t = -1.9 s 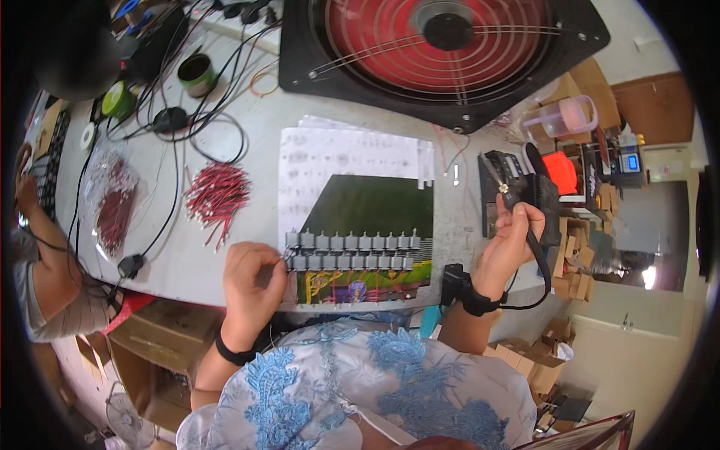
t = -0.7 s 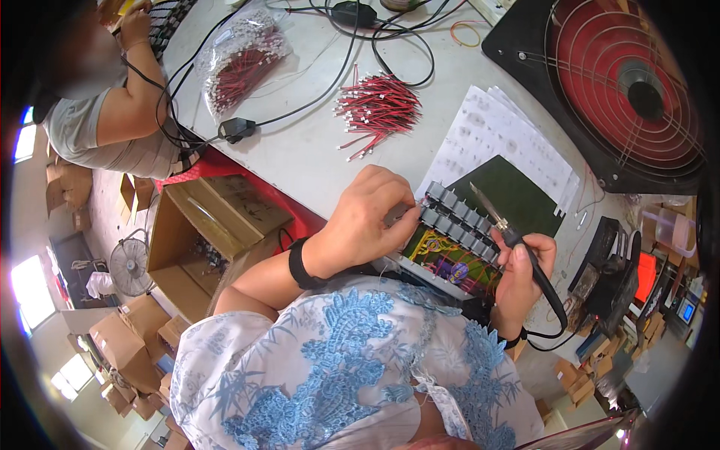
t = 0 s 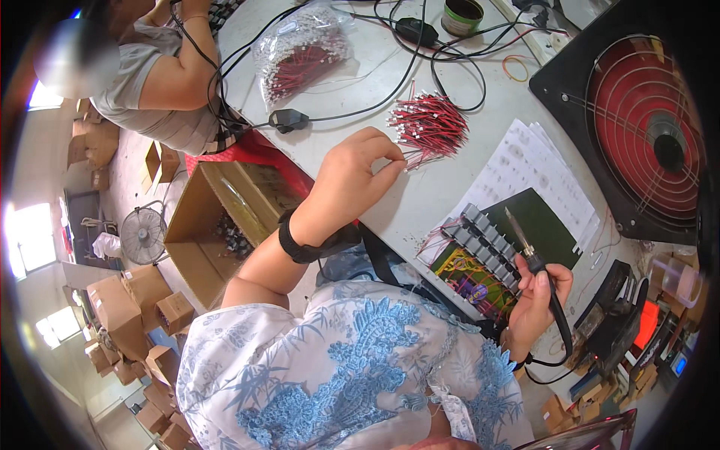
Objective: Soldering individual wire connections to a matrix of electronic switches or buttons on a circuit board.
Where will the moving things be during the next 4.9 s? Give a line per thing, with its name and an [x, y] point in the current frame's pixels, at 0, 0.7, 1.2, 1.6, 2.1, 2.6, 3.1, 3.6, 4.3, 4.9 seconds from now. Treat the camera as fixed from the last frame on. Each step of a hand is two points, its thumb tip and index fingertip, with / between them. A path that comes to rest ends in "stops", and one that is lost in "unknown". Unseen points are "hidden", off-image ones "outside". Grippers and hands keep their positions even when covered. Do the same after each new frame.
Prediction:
black soldering iron: [533, 262] [526, 277] [512, 279] [513, 279] [518, 275] [511, 271] [516, 272] [520, 271] [525, 271] [523, 283]
red wire with white connector: [414, 163] [444, 238] [448, 240] [449, 240] [449, 239] [443, 238] [444, 238] [449, 239] hidden hidden
red wire with white connector: hidden hidden hidden hidden hidden hidden [404, 155] [404, 155] [438, 181] [464, 235]
left hand: [399, 166]/[398, 157] [457, 236]/[461, 233] [456, 239]/[457, 237] [454, 239]/[457, 238] [455, 238]/[458, 236] [451, 238]/[452, 234] [452, 239]/[455, 234] [452, 237]/[454, 228] [428, 191]/[428, 183] [454, 239]/[461, 231]
right hand: [541, 275]/[546, 267] [529, 289]/[540, 281] [514, 288]/[526, 285] [516, 288]/[528, 285] [523, 282]/[532, 280] [514, 279]/[527, 275] [522, 279]/[530, 277] [525, 281]/[535, 276] [531, 282]/[540, 277] [528, 292]/[538, 289]

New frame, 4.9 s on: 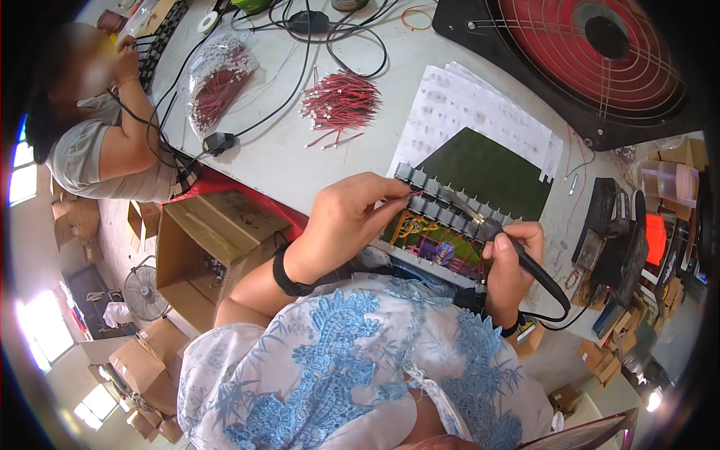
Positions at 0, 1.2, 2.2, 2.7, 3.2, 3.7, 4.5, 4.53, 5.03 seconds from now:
red wire with white connector: [403, 197] [399, 205] [413, 205] [420, 211] hidden hidden hidden hidden hidden
red wire with white connector: hidden hidden hidden hidden hidden [316, 140] [390, 188] [399, 193] [416, 207]
left hand: [397, 205]/[401, 194] [403, 207]/[402, 206] [415, 211]/[417, 206] [419, 210]/[419, 207] [422, 209]/[420, 208] [423, 211]/[417, 207] [385, 185]/[385, 178] [394, 198]/[394, 192] [414, 209]/[414, 205]
right hand: [498, 237]/[510, 232] [481, 238]/[495, 232] [497, 243]/[507, 241] [489, 245]/[501, 240] [491, 244]/[503, 239] [495, 242]/[504, 238] [501, 239]/[511, 236] [500, 239]/[510, 236] [496, 246]/[508, 241]

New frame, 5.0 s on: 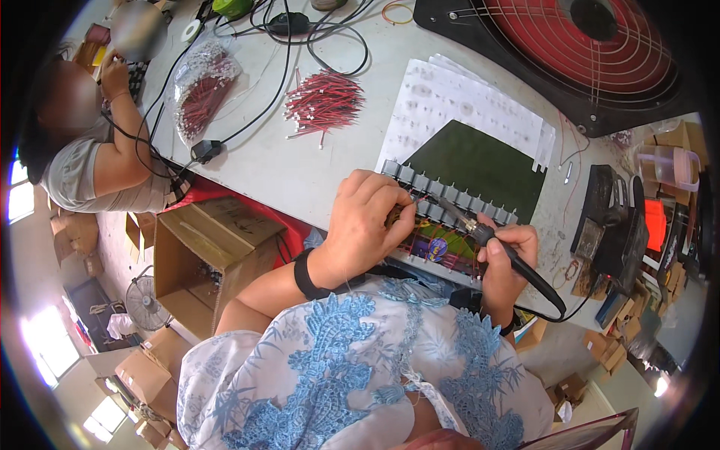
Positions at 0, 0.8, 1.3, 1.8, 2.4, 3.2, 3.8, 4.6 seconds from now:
black soldering iron: [483, 234] [493, 234] [492, 239] [488, 239] [495, 238] [502, 234] stops
red wire with white connector: [405, 204] [413, 201] [418, 212] [418, 212] [421, 215] hidden hidden hidden
red wire with white connector: hidden hidden hidden hidden hidden [341, 162] [358, 163] [407, 172]
left hand: [404, 206]/[404, 202] [404, 206]/[405, 200] [417, 214]/[419, 210] [416, 214]/[419, 209] [419, 215]/[422, 210] [322, 163]/[319, 157] [351, 171]/[351, 161] [400, 178]/[398, 174]
right hand: [490, 240]/[502, 234] [502, 240]/[513, 236] [500, 243]/[510, 240] [494, 246]/[506, 239] [503, 244]/[512, 241] [512, 239]/[516, 237] stops

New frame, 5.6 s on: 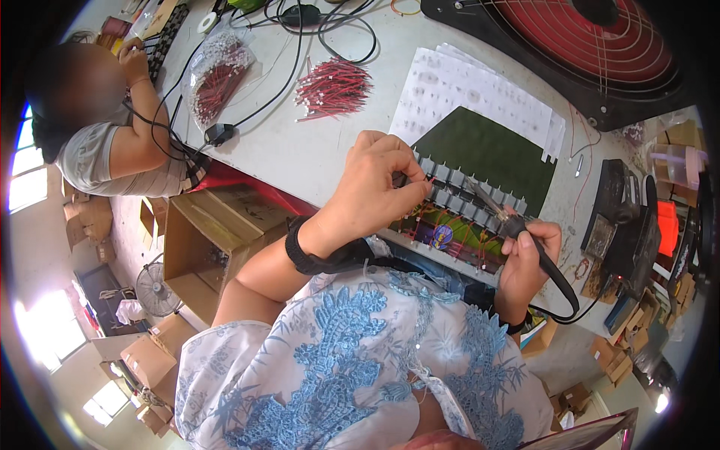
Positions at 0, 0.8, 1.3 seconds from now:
black soldering iron: [513, 226] [500, 229] [496, 227]
left hand: [422, 188]/[414, 184] [433, 192]/[432, 187] [431, 191]/[431, 186]
right hand: [524, 232]/[529, 227] [506, 237]/[519, 234] [501, 236]/[513, 232]

